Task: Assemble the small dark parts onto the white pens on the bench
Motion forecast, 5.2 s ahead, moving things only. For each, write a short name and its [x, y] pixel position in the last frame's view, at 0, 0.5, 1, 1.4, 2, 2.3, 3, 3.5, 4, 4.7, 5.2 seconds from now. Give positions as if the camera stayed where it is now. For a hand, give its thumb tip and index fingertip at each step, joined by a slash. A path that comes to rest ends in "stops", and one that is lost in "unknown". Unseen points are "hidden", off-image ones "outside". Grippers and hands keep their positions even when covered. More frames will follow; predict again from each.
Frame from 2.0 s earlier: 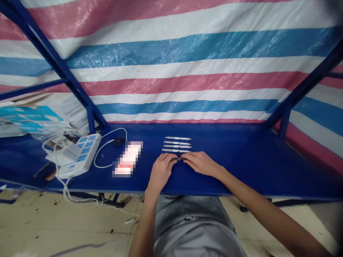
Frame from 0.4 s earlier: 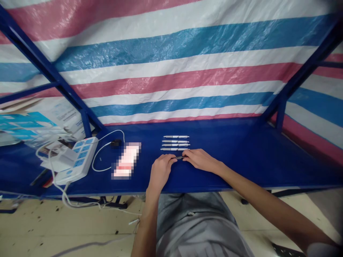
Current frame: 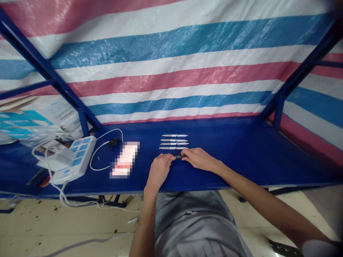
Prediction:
left hand: [172, 156]/[175, 161] [172, 157]/[174, 155] [174, 156]/[174, 154] [173, 156]/[174, 156] [172, 156]/[174, 156] [173, 155]/[174, 159] [171, 156]/[175, 153] [170, 158]/[173, 154] [171, 155]/[174, 152] [170, 156]/[172, 154] [169, 157]/[172, 156]

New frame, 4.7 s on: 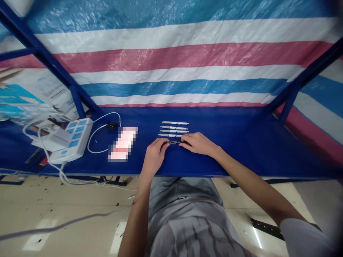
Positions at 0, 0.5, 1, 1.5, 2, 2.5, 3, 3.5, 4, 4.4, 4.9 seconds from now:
dark pen: [174, 143] [173, 143] [173, 143] [170, 141] [167, 140] [169, 144] [185, 138] [184, 138] stops
left hand: [168, 143]/[171, 142] [167, 144]/[170, 143] [164, 143]/[168, 141] [164, 142]/[167, 141] [160, 141]/[164, 139] [164, 144]/[167, 142] [183, 140]/[185, 137] [176, 140]/[178, 139] [175, 139]/[178, 141] [174, 138]/[175, 135] [174, 139]/[177, 137]
right hand: [180, 143]/[183, 144] [179, 144]/[182, 144] [181, 144]/[183, 145] [185, 142]/[175, 139] [188, 139]/[179, 136] [191, 135]/[183, 133] [189, 140]/[185, 142] stops

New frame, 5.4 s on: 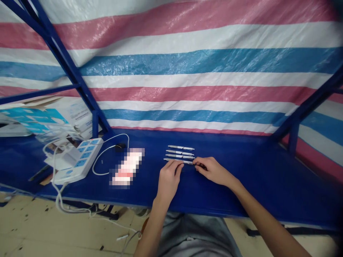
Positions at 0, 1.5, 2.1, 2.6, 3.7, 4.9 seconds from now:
dark pen: [190, 164] [189, 166] [189, 169] [184, 169] [182, 168] [186, 173]
left hand: [181, 164]/[185, 162] [183, 167]/[186, 165] [187, 170]/[188, 169] [176, 172]/[177, 165] [172, 170]/[175, 168] [181, 173]/[184, 172]
right hand: [196, 166]/[193, 168] [194, 168]/[189, 168] [193, 170]/[189, 171] [191, 169]/[187, 170] [192, 169]/[186, 170] [188, 173]/[188, 174]

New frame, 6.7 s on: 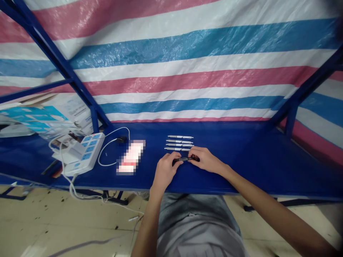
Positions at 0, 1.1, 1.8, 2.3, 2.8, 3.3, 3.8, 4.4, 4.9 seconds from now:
dark pen: [185, 159] [184, 158] [184, 157] [184, 156] [184, 156] [183, 156] [183, 157] [193, 147] [194, 150]
left hand: [181, 161]/[182, 157] [181, 160]/[181, 158] [179, 159]/[180, 159] [180, 157]/[180, 158] [181, 157]/[180, 156] [182, 158]/[179, 158] [179, 158]/[181, 158] [179, 157]/[180, 149] [185, 157]/[192, 151]
right hand: [189, 159]/[190, 160] [188, 159]/[187, 159] [188, 159]/[186, 159] [189, 157]/[186, 157] [188, 157]/[186, 158] [189, 157]/[186, 157] [189, 157]/[188, 161] [192, 151]/[194, 151] [189, 157]/[189, 154]

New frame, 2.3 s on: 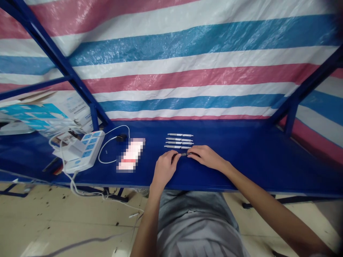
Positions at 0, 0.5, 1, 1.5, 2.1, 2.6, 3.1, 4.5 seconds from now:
dark pen: [183, 154] [184, 154] [183, 154] [183, 155] [193, 146] [193, 148] [194, 147] [189, 153]
left hand: [180, 155]/[180, 156] [181, 155]/[180, 154] [182, 156]/[179, 156] [179, 155]/[180, 156] [178, 155]/[179, 147] [185, 155]/[192, 149] [186, 158]/[192, 147] [183, 153]/[185, 152]
right hand: [188, 155]/[186, 155] [188, 155]/[186, 156] [188, 155]/[186, 155] [189, 155]/[188, 159] [192, 149]/[194, 149] [188, 155]/[189, 152] [189, 153]/[189, 152] [194, 155]/[193, 157]

